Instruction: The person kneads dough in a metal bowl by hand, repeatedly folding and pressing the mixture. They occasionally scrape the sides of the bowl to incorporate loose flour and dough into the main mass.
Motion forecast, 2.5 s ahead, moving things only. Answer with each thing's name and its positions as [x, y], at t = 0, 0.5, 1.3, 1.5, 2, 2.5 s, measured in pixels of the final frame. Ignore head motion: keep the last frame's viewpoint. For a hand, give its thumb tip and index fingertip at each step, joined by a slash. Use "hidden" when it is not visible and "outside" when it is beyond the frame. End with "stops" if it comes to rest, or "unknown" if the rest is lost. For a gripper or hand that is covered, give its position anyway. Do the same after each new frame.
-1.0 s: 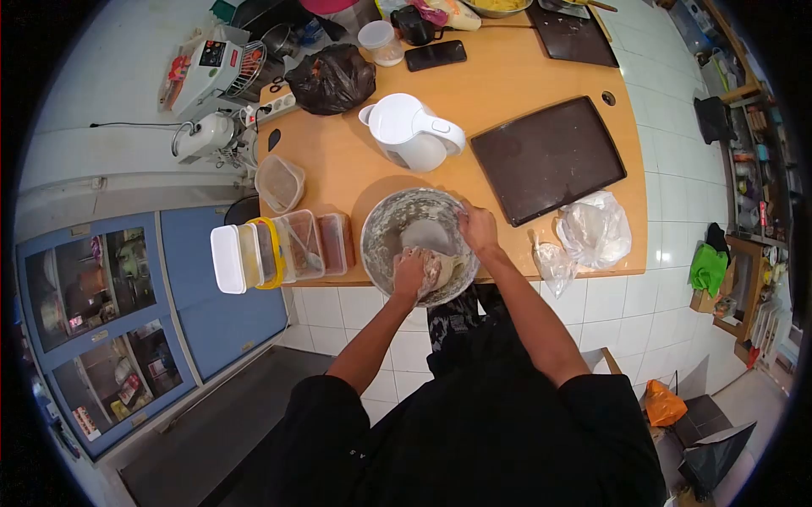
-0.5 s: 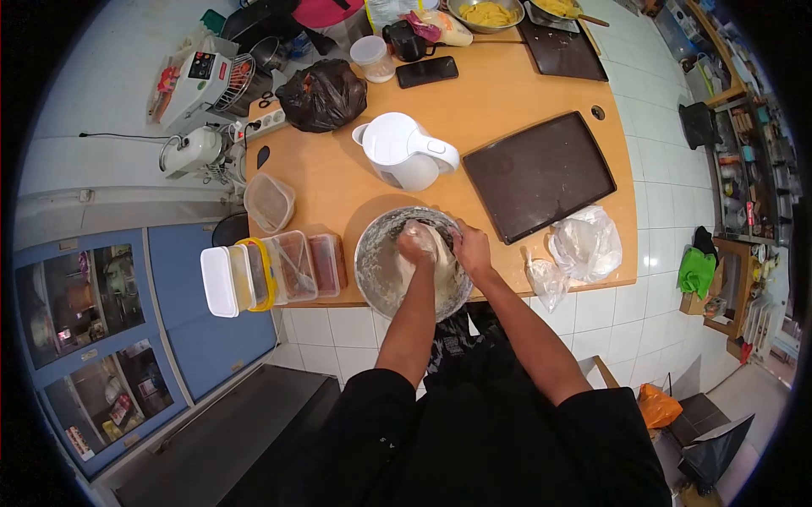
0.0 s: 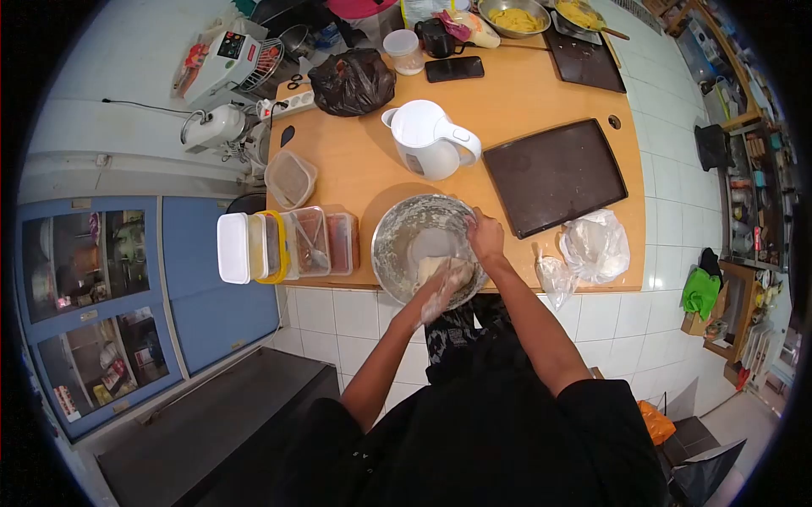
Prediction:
lump of pale dough: [438, 271] [446, 275] [445, 264] [440, 275] [436, 260] [438, 241]
left hand: [454, 277]/[456, 264] [447, 265]/[441, 255] [460, 265]/[451, 247] [456, 297]/[445, 284] [452, 252]/[451, 244] [456, 223]/[454, 222]

